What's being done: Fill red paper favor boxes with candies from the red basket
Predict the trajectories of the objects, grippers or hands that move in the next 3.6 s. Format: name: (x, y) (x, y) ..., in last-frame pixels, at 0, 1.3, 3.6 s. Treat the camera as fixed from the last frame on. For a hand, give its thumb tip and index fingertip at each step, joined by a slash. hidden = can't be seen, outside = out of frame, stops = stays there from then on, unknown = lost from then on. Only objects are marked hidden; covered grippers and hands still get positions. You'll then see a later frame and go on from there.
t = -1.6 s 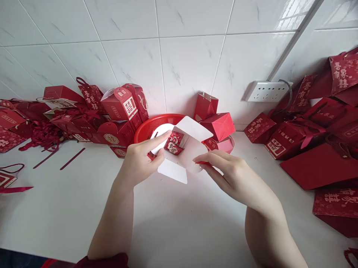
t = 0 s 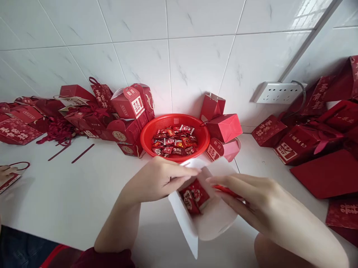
open red favor box with white interior: (199, 199) (192, 186) (195, 181)
left hand: (185, 175)/(199, 174) (184, 188)/(183, 185) (209, 227)/(203, 221)
right hand: (221, 190)/(210, 189) (215, 185)/(197, 179) (210, 191)/(203, 192)

